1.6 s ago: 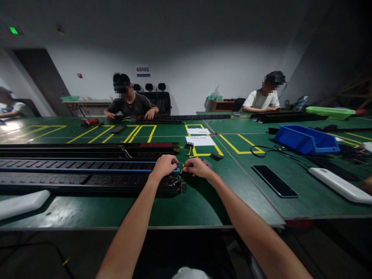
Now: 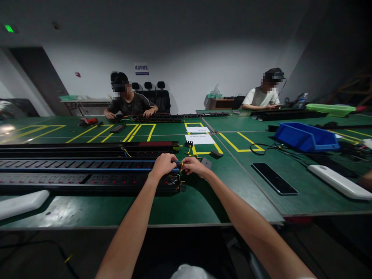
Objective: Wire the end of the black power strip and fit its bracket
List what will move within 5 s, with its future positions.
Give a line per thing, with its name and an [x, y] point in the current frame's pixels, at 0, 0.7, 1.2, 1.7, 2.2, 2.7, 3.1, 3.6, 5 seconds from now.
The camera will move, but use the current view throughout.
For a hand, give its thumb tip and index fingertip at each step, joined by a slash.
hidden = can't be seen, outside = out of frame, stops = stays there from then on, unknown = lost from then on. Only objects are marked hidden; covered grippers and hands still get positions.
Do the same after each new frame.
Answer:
right hand: [182, 168]/[181, 166] [182, 166]/[182, 167] [182, 165]/[183, 166] [182, 164]/[183, 166] [181, 164]/[181, 164] [181, 165]/[181, 165] [182, 165]/[182, 165] [181, 164]/[182, 165] [187, 156]/[187, 157]

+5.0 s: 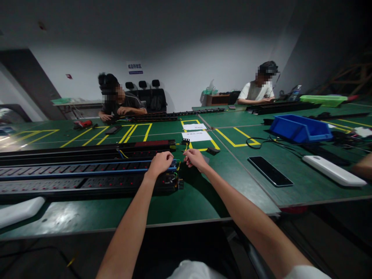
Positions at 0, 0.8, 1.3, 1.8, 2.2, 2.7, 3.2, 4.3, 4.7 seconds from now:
left hand: [171, 157]/[174, 159] [167, 155]/[169, 156] [173, 158]/[173, 160] [173, 159]/[172, 160] [172, 158]/[171, 160] [172, 158]/[172, 160] [173, 162]/[177, 160] [173, 164]/[182, 161] [174, 164]/[181, 162]
right hand: [184, 154]/[184, 156] [181, 160]/[184, 164] [183, 161]/[183, 162] [178, 166]/[184, 172] stops

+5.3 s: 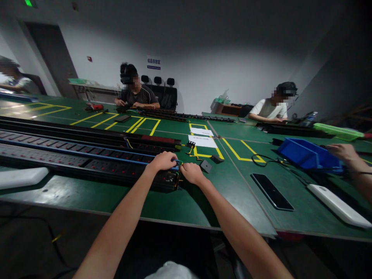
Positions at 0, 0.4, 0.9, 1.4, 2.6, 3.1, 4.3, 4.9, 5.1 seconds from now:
left hand: [175, 163]/[177, 162] [178, 163]/[185, 162] [178, 163]/[184, 162] [182, 164]/[184, 162] [183, 157]/[183, 157] [178, 160]/[177, 161] [179, 162]/[176, 164] stops
right hand: [181, 166]/[184, 172] [181, 166]/[183, 172] [181, 167]/[183, 174] [188, 165]/[190, 169] [184, 157]/[184, 157] [191, 153]/[190, 153] [179, 168]/[182, 173] stops

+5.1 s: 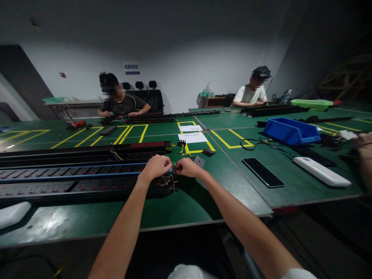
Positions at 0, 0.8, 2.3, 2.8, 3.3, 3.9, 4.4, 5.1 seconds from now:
left hand: [171, 165]/[170, 167] [171, 166]/[170, 169] [174, 164]/[176, 165] [164, 153]/[164, 156] [169, 165]/[170, 163] stops
right hand: [175, 172]/[179, 174] [176, 172]/[176, 175] [184, 167]/[178, 167] [183, 162]/[176, 161] [174, 165]/[176, 169] [180, 164]/[175, 165] stops

